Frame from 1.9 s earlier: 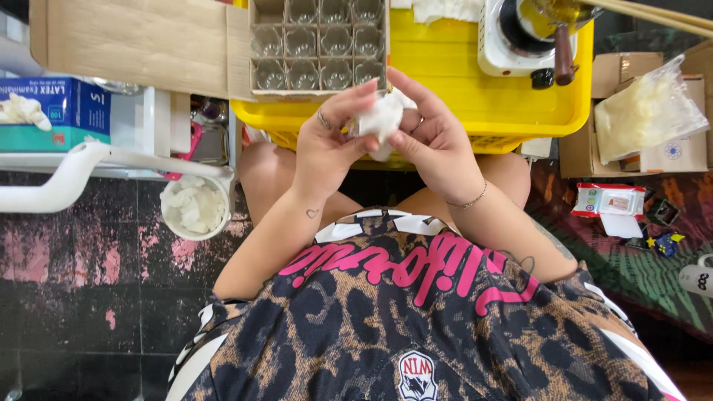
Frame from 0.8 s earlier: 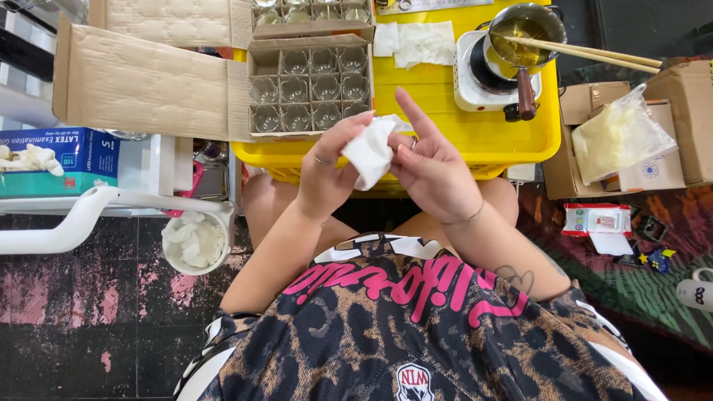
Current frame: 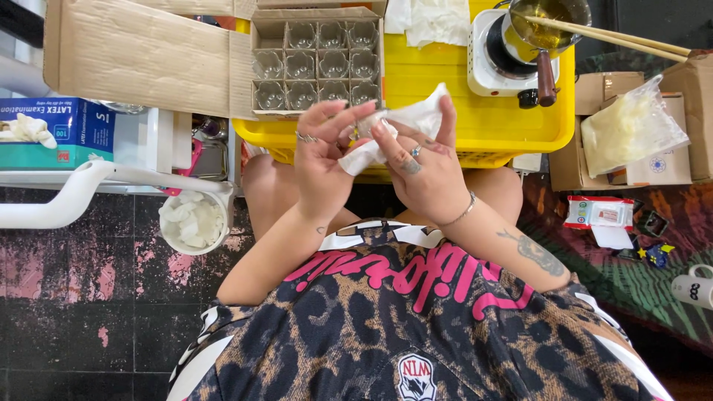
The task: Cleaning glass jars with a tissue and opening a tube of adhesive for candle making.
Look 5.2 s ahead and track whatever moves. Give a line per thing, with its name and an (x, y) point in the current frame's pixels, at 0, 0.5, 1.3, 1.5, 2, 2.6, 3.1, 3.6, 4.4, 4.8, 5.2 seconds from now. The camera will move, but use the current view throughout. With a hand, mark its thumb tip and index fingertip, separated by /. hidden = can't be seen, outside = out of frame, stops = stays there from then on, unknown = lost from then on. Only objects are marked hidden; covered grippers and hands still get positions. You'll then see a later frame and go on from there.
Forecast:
white tissue: (401, 125) (400, 150) (387, 148) (438, 121) (428, 138) (433, 145) (436, 146) (437, 144) (427, 132) (420, 96) (405, 127)
small clear glass jar: (363, 129) (363, 130) (364, 141) (349, 128) (249, 60) (258, 51) hidden hidden hidden (268, 39) (268, 39)
small clear glass jar: (301, 36) (301, 36) (301, 36) (301, 36) (301, 36) (301, 36) (301, 36) (299, 29) (295, 18) (393, 99) (398, 117)
left hand: (373, 148)/(345, 108) (376, 158)/(353, 120) (368, 134)/(365, 119) (328, 115)/(348, 108) (214, 52)/(232, 29) (277, 51)/(257, 55) (275, 47)/(265, 43) (298, 49)/(288, 46) (273, 5)/(285, 19) (397, 109)/(397, 108) (396, 135)/(375, 97)
right hand: (394, 152)/(375, 128) (415, 131)/(408, 89) (396, 146)/(387, 127) (446, 108)/(431, 102) (438, 119)/(428, 123) (446, 129)/(437, 129) (450, 127)/(439, 125) (450, 126)/(439, 124) (446, 116)/(436, 114) (418, 93)/(415, 68) (410, 114)/(408, 107)

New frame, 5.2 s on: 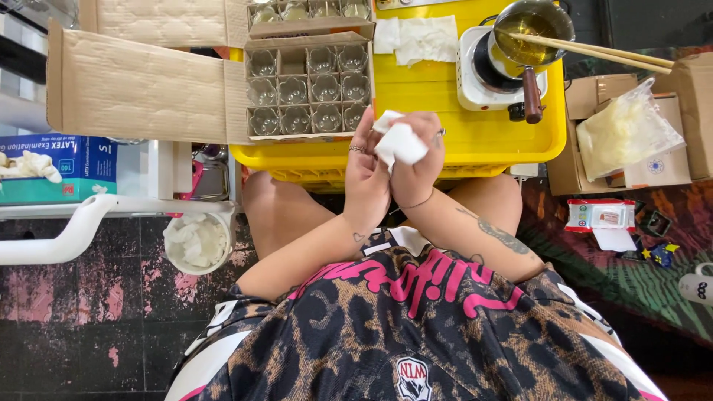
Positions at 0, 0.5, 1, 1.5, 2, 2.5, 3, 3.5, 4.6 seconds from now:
white tissue: (398, 140) (425, 162) (422, 160) (402, 198) (380, 184) (369, 166) (371, 157) (359, 165) (365, 143)
small clear glass jar: (385, 135) (392, 161) (370, 151) (377, 177) (368, 175) (357, 164) (358, 160) (349, 164) (347, 149)
left hand: (389, 149)/(368, 112) (402, 178)/(346, 112) (382, 163)/(349, 113) (374, 172)/(378, 153) (360, 162)/(368, 154) (363, 168)/(360, 141) (360, 167)/(356, 140) (355, 177)/(341, 145) (361, 163)/(348, 132)
right hand: (402, 127)/(399, 121) (394, 166)/(404, 137) (429, 134)/(443, 112) (401, 184)/(400, 179) (383, 206)/(382, 177) (368, 183)/(373, 175) (370, 170)/(387, 161) (360, 183)/(371, 168) (368, 167)/(374, 155)

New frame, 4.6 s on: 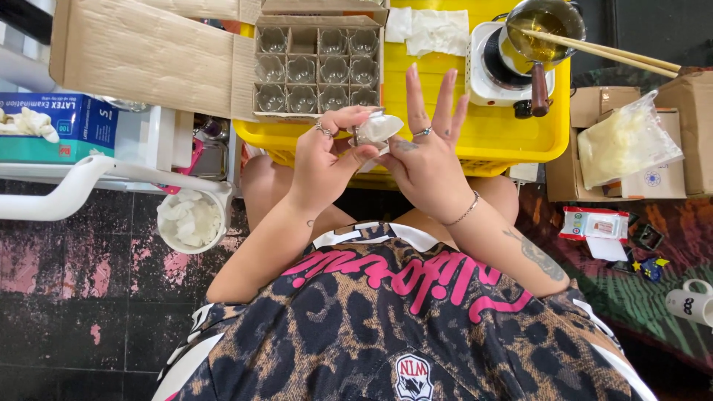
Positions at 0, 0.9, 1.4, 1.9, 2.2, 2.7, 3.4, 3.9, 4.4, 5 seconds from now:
white tissue: (379, 131) (391, 130) (397, 148) (433, 141) (439, 145) (442, 143) (439, 147) (430, 112) (427, 135) (425, 106)
small clear glass jar: (368, 131) (376, 130) (370, 137) (294, 40) hidden hidden hidden (302, 46) stops
small clear glass jar: (332, 42) (332, 42) (332, 42) (332, 42) (332, 42) (334, 43) (336, 45) (422, 91) (426, 127) (410, 125)
left hand: (373, 151)/(363, 118) (385, 149)/(373, 117) (383, 151)/(384, 120) (308, 46)/(297, 46) (308, 58)/(292, 58) (332, 57)/(318, 47) (322, 38)/(313, 39) (386, 80)/(383, 85) (411, 135)/(415, 131) (397, 139)/(400, 104)
right hand: (380, 156)/(387, 144) (389, 146)/(383, 126) (402, 155)/(389, 151) (441, 146)/(428, 141) (451, 146)/(438, 145) (453, 145)/(440, 144) (449, 147)/(437, 152) (446, 117)/(426, 108) (457, 99)/(418, 105) (436, 119)/(421, 112)

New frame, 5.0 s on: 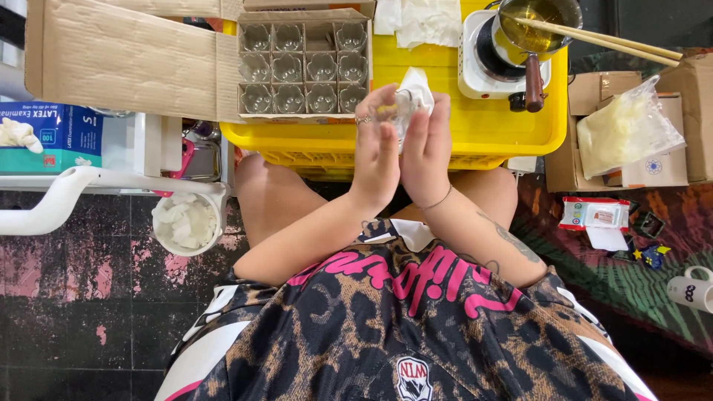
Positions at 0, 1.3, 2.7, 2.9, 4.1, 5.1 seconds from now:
white tissue: (414, 95) (403, 114) (411, 131) (414, 129) (420, 83) (439, 122)
small clear glass jar: (392, 113) (377, 113) hidden hidden (323, 30) (323, 30)
small clear glass jar: (351, 37) (351, 37) (351, 37) (359, 47) (405, 106) (422, 126)
left hand: (386, 129)/(389, 93) (388, 123)/(370, 96) (342, 30)/(324, 24) (336, 30)/(332, 30) (409, 103)/(405, 100) (410, 135)/(407, 131)
right hand: (426, 107)/(411, 101) (409, 123)/(406, 117) (404, 135)/(409, 130) (408, 133)/(410, 129) (428, 103)/(425, 67) (482, 103)/(431, 91)

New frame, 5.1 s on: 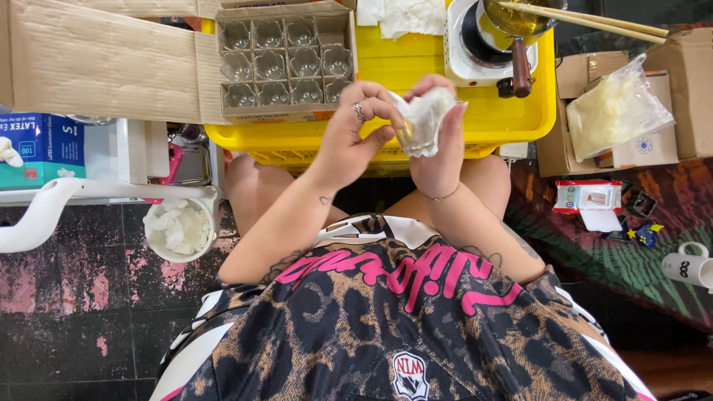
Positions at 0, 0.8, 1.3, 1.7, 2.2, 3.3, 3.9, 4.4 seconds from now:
white tissue: (424, 119) (380, 142) (393, 142) (448, 95) (380, 132) (394, 150) (401, 140) (422, 136)
small clear glass jar: (405, 125) (371, 123) (373, 117) (378, 126) (362, 131) (381, 148) (384, 140) (373, 127)
left hand: (397, 133)/(393, 129) (351, 107)/(370, 108) (380, 118)/(373, 98) (350, 95)/(372, 104) (343, 98)/(365, 119) (382, 140)/(382, 135) (382, 116)/(382, 134) (351, 99)/(372, 117)
right hand: (466, 99)/(415, 88) (368, 145)/(373, 131) (403, 132)/(380, 121) (479, 90)/(456, 68) (396, 156)/(380, 145) (389, 157)/(385, 152) (402, 156)/(405, 157) (429, 143)/(414, 122)

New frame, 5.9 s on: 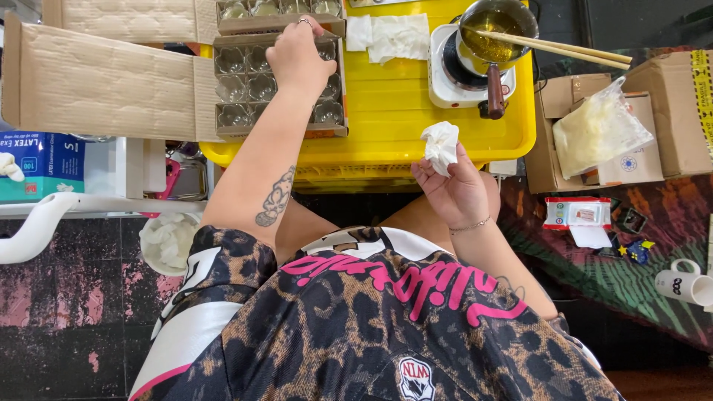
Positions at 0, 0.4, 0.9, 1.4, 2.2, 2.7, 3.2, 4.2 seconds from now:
white tissue: (440, 146) (435, 147) (434, 147) (435, 148) (433, 144) (401, 102) (404, 115) (395, 138)
small clear glass jar: (331, 86) (331, 86) (331, 86) (331, 79) (329, 75) (377, 116) (385, 129) (378, 138)
left hand: (331, 63)/(317, 32) (331, 63)/(313, 24) (318, 81)/(316, 81) (316, 81)/(318, 85) (319, 67)/(320, 72) (377, 93)/(386, 94) (380, 104)/(392, 99) (366, 120)/(378, 123)
right hand: (459, 147)/(445, 134) (444, 158)/(440, 134) (453, 147)/(439, 138) (454, 146)/(437, 138) (453, 142)/(435, 137) (408, 118)/(412, 98) (415, 134)/(424, 122) (383, 144)/(389, 131)

